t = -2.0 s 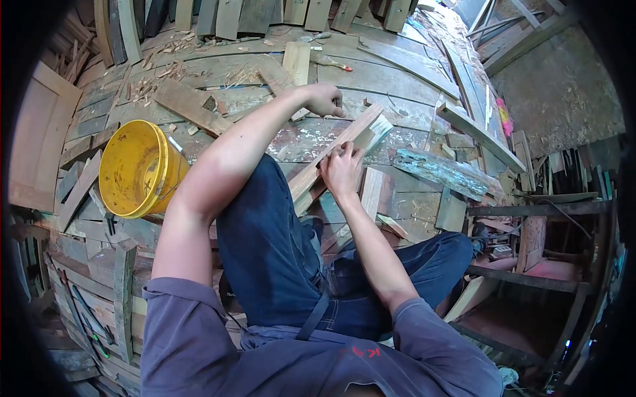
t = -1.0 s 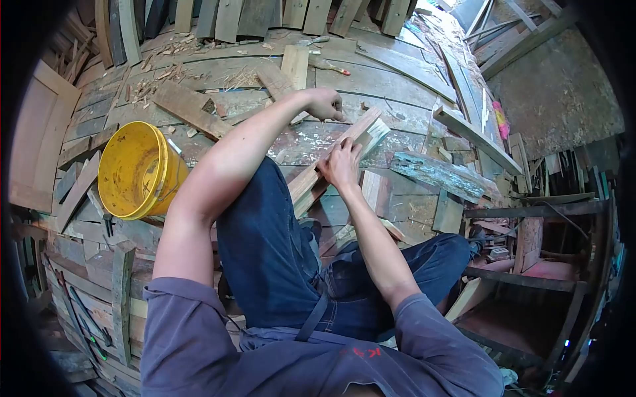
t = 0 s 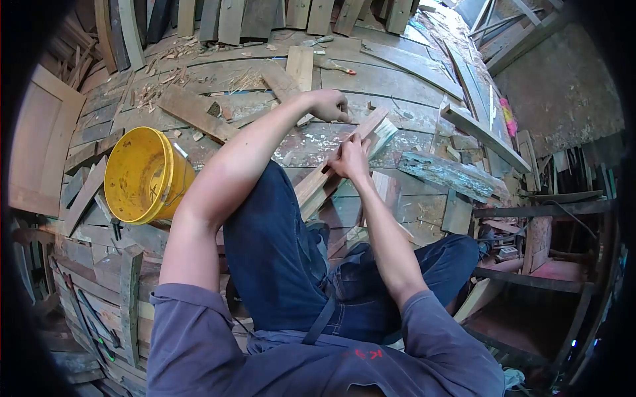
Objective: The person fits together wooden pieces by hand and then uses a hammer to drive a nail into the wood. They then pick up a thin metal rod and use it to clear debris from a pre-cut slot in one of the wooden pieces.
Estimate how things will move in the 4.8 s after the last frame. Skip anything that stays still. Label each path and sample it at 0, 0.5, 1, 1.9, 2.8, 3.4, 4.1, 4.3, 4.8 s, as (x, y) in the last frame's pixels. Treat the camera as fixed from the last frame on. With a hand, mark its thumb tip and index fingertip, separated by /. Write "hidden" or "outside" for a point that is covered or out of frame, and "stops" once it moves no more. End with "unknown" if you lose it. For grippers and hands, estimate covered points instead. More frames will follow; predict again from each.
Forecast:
flat dark brown strip: hidden hidden hidden hidden hidden hidden (456, 167) (453, 142) (369, 150)
left hand: (347, 123)/(341, 116) (347, 122)/(342, 115) (343, 123)/(338, 119) (368, 130)/(362, 126) (370, 130)/(364, 125) (368, 131)/(360, 123) (367, 127)/(360, 120) (362, 125)/(357, 116) (352, 116)/(350, 111)
right hand: (333, 160)/(343, 151) (349, 145)/(360, 137) (434, 172)/(440, 162) (473, 187)/(474, 185) (421, 223)/(423, 217) (421, 234)/(423, 230) (466, 157)/(467, 155) (463, 128)/(463, 124) (367, 131)/(373, 127)

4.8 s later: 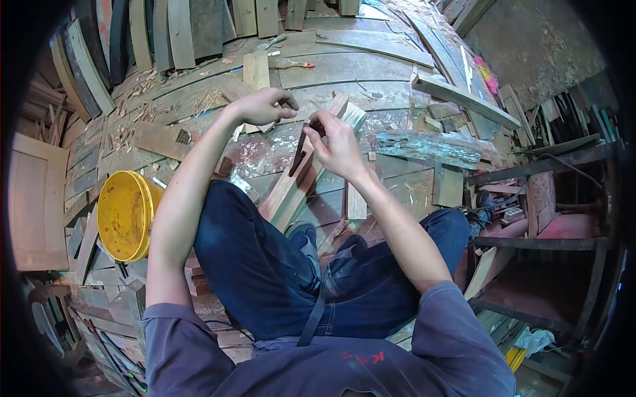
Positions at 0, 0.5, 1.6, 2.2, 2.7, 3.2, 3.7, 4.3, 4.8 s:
thin bent metal rod: (363, 88) (363, 88) (363, 88) (363, 88) (363, 88) (359, 80) (365, 63) (399, 153) (424, 174)
left hand: (296, 115)/(295, 110) (301, 117)/(301, 112) (304, 135)/(300, 131) (304, 133)/(303, 129) (317, 109)/(310, 101) (353, 112)/(348, 99) (349, 99)/(350, 82) (386, 145)/(380, 138) (403, 151)/(394, 155)
right hand: (309, 128)/(315, 122) (316, 131)/(321, 125) (308, 140)/(310, 131) (319, 135)/(323, 124) (378, 100)/(378, 101) (363, 88)/(365, 85) (371, 68)/(371, 70) (407, 164)/(403, 162) (427, 184)/(422, 187)

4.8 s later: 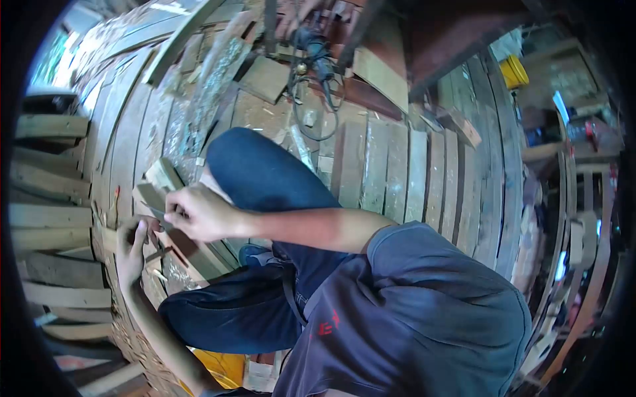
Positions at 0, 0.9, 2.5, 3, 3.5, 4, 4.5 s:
claw hammer with dark handle: outside outside outside outside outside outside (98, 371)
thin bent metal rod: (159, 216) (136, 279) hidden hidden hidden hidden hidden
left hand: (145, 222)/(153, 221) (111, 262)/(110, 256) unknown
right hand: (167, 216)/(174, 215) (252, 150)/(253, 151) unknown

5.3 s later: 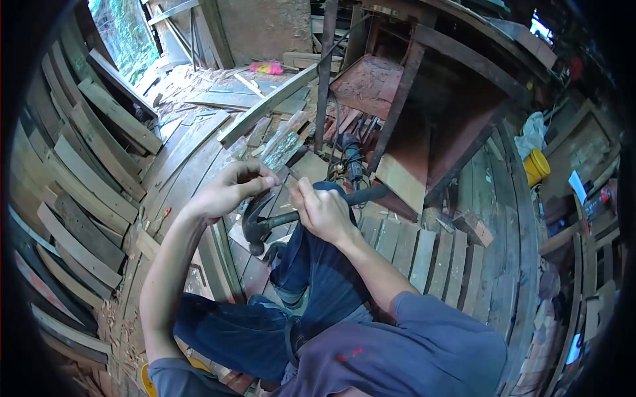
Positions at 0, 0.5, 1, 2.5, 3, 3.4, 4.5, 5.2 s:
claw hammer with dark handle: (298, 214) (325, 228) (355, 225) (423, 294) (422, 290) (425, 274) (419, 268) (417, 269)
thin bent metal rod: (286, 176) (294, 206) (299, 222) (362, 165) (393, 212) (376, 233) (387, 249) (390, 228)
left hand: (273, 182)/(273, 184) (285, 200)/(282, 215) (305, 203)/(288, 213) (345, 163)/(346, 168) (385, 214)/(387, 212) (368, 230)/(368, 229) (379, 245)/(381, 244) (386, 225)/(386, 224)
right hand: (293, 194)/(302, 192) (305, 214)/(317, 213) (320, 226)/(332, 220) (415, 285)/(415, 290) stops

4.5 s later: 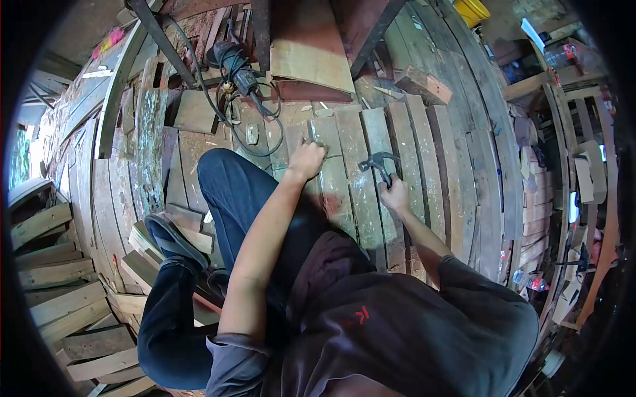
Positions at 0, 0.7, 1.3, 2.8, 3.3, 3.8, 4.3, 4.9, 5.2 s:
claw hammer with dark handle: (389, 185) (393, 188) (394, 185) (387, 201) (373, 174) (361, 171) (362, 165) (359, 170) (355, 173)
thin bent metal rod: (331, 157) (323, 136) (189, 123) (330, 140) stops
left hand: (319, 157)/(321, 154) (314, 135)/(314, 133) (186, 127)/(182, 128) (315, 144)/(320, 133) (316, 136)/(317, 135) (317, 137)/(318, 137) (317, 136)/(316, 137) (320, 144)/(319, 139) (319, 143)/(318, 139)
right hand: (385, 182)/(390, 184) (384, 182)/(389, 183) (384, 180)/(388, 182) (384, 203)/(382, 188) (366, 176)/(365, 178) (357, 170)/(362, 175) (355, 171)/(358, 178) (356, 170)/(360, 177) (352, 174)/(357, 180)

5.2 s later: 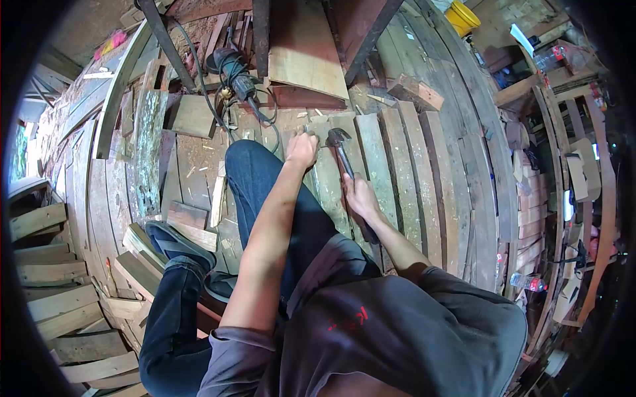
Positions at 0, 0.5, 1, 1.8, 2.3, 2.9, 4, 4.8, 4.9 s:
claw hammer with dark handle: (350, 175) (351, 173) (354, 167) (356, 167) (353, 170) (361, 170) (365, 183) (350, 178) (348, 177)
right hand: (347, 175)/(352, 181) (350, 172)/(355, 179) (350, 170)/(354, 178) (351, 173)/(354, 181) (351, 171)/(354, 179) (356, 172)/(359, 179) (359, 182)/(362, 192) (347, 176)/(351, 184) (347, 176)/(351, 183)

